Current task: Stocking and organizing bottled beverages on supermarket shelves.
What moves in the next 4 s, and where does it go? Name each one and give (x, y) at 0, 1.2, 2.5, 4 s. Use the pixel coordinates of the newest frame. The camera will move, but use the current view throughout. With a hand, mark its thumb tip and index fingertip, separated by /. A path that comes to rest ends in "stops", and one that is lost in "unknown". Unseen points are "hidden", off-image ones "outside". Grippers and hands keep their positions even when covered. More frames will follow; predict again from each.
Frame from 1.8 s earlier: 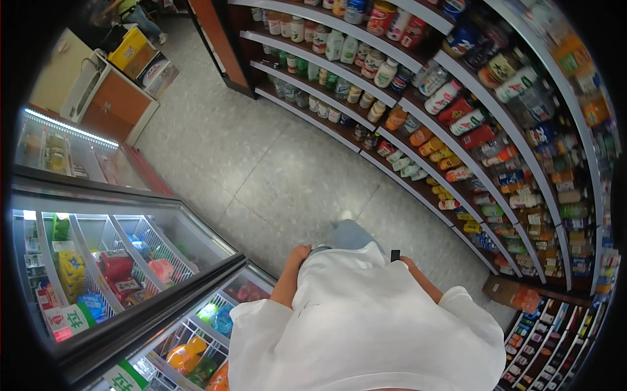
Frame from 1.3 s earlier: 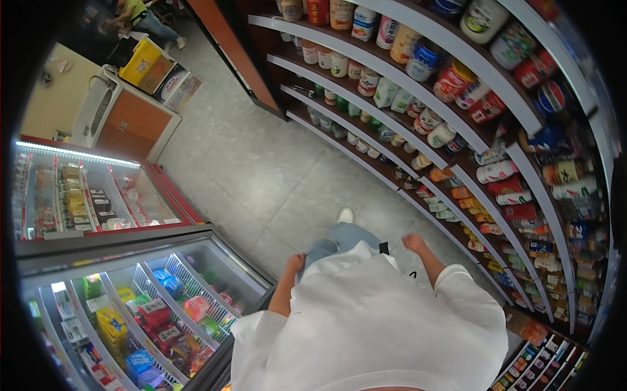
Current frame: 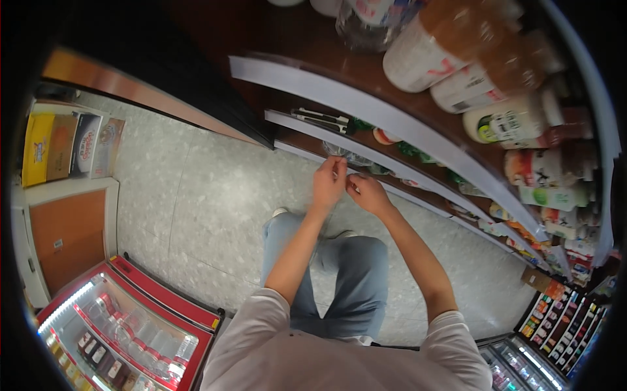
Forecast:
clear water bottle with blue label: hidden (344, 84) (344, 84) (294, 64)
left hand: (344, 161)/(343, 162) (304, 72)/(278, 66) (355, 68)/(318, 41) (306, 63)/(273, 45)
right hand: (348, 188)/(347, 184) (286, 170)/(285, 166) (290, 174)/(288, 171) (284, 174)/(289, 173)

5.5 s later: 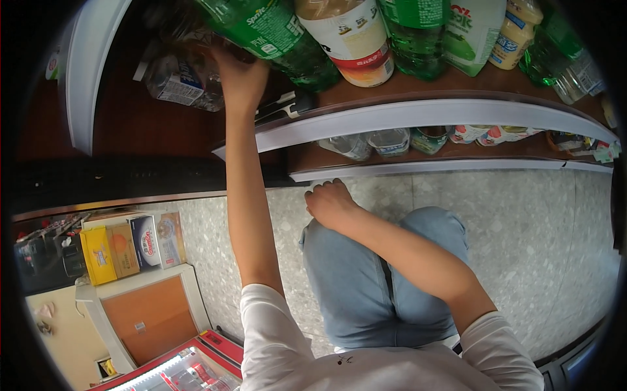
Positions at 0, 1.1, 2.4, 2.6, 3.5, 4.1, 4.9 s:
clear water bottle with portrait label: (220, 51) (208, 58) (211, 62) stops
green Sprite bottle: (272, 34) (272, 34) (144, 132) (158, 131) (180, 94) (169, 105) (175, 115)
left hand: (265, 42)/(227, 31) (243, 59)/(180, 68) (169, 111)/(147, 116) (184, 114)/(157, 121) (211, 97)/(182, 90) (195, 100)/(165, 106) (333, 96)/(326, 80)

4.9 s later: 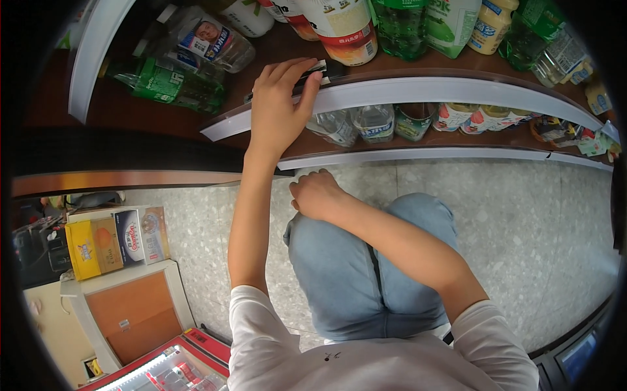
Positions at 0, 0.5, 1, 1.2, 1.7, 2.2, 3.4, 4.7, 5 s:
peach tea bottle with white and red label: (341, 23) (340, 19) (265, 16) (208, 33) (203, 55) stops
coconut drink bottle with red and black label: (292, 17) (292, 17) (292, 17) (292, 17) (292, 17) (292, 17) (250, 12) hidden hidden
green Sprite bottle: (402, 23) (402, 23) (402, 23) (402, 23) (402, 23) (402, 23) (402, 23) outside (260, 5)
left hand: (319, 76)/(313, 62) (371, 19)/outside outside (241, 19)/(175, 28) (232, 43)/(166, 59) (265, 18)/(208, 12) (272, 16)/(229, 1) outside (289, 10)/(242, 9)
right hand: (295, 205)/(302, 195) (295, 203)/(297, 197) (297, 194)/(297, 187) (303, 195)/(299, 194) (299, 199)/(302, 189) (299, 196)/(301, 192) (305, 187)/(309, 187) (297, 193)/(301, 191) (302, 189)/(305, 189)

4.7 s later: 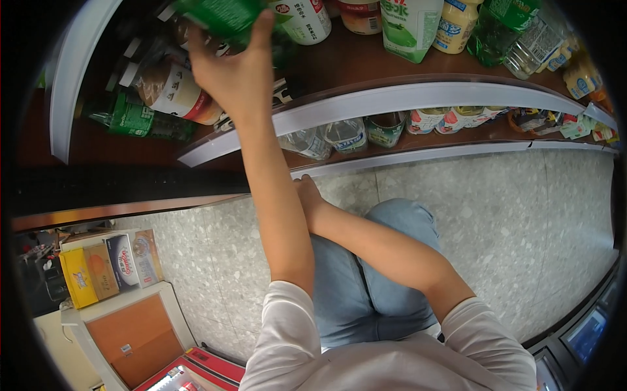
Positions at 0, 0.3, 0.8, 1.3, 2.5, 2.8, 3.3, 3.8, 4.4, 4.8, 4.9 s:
green Sprite bottle: (240, 20) (225, 26) (199, 36) (214, 43) stops
yellow-green tea bottle with white label: (304, 18) (304, 18) (304, 18) (306, 7) (256, 25) stops
peach tea bottle with white and red label: (361, 14) (361, 14) (361, 14) (361, 14) outside outside (290, 27) (289, 22) stops
white and green coconut water carton: (411, 27) (411, 27) (411, 27) (411, 27) (411, 27) (411, 27) (411, 27) (411, 27) outside outside outside
left hand: (271, 9)/(218, 8) (254, 28)/(208, 31) (255, 20)/(200, 14) outside outside outside outside (374, 105)/(369, 85) (381, 114)/(388, 112) (355, 96)/(390, 112) (354, 97)/(389, 112)
right hand: (280, 207)/(284, 204) (284, 203)/(288, 203) (277, 205)/(282, 202) (280, 203)/(279, 199) (273, 191)/(269, 182) (277, 195)/(276, 188) (286, 198)/(284, 196) (414, 121)/(409, 107) (367, 20)/outside unknown

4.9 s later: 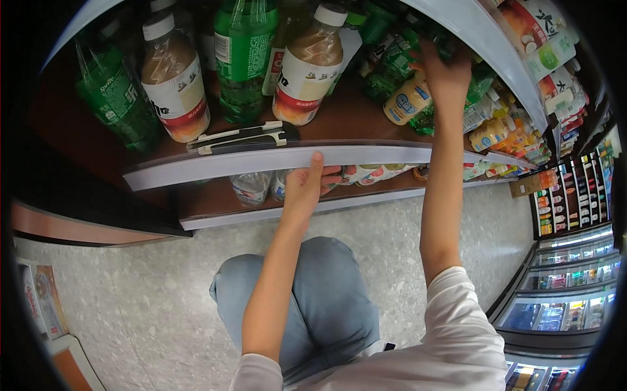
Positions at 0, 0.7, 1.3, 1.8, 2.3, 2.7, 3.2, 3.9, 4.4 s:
green Sprite bottle: (396, 65) (394, 75) (363, 80) stops
small yellow yogurt drink bottle: (409, 100) (409, 100) (416, 97) (397, 75) hidden hidden hidden hidden hidden
green Sprite bottle: (468, 95) (468, 95) (468, 95) (468, 95) (468, 95) (445, 94) (396, 81) stops
green Sprite bottle: hidden hidden hidden (432, 64) (432, 64) (432, 64) (432, 64) (423, 67) (420, 74)
right hand: (431, 38)/(444, 31) (391, 54)/(429, 55) (425, 95)/(440, 85) (387, 92)/(408, 81) (449, 123)/(466, 117) (423, 97)/(443, 97) (415, 92)/(416, 81) (399, 72)/(432, 73) (397, 86)/(413, 81)

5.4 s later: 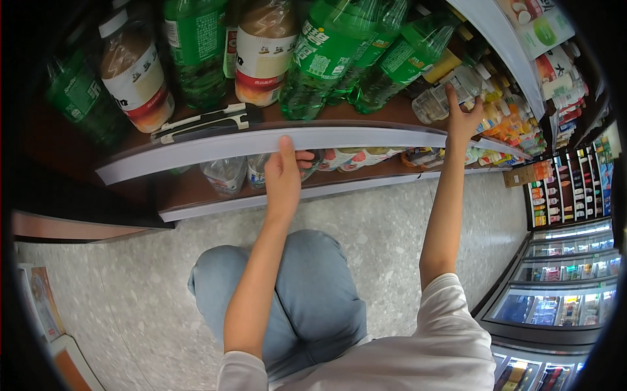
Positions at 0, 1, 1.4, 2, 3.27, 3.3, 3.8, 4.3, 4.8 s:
small yellow yogurt drink bottle: hidden (454, 96) (454, 96) (454, 96) (427, 94) (424, 93) (408, 87) stops
right hand: (447, 87)/(475, 95) (429, 60)/(418, 54) (433, 67)/(402, 52) (367, 88)/(382, 68) (415, 103)/(428, 94) (410, 103)/(423, 92) (436, 79)/(432, 79) (442, 76)/(429, 77) (439, 83)/(417, 92)

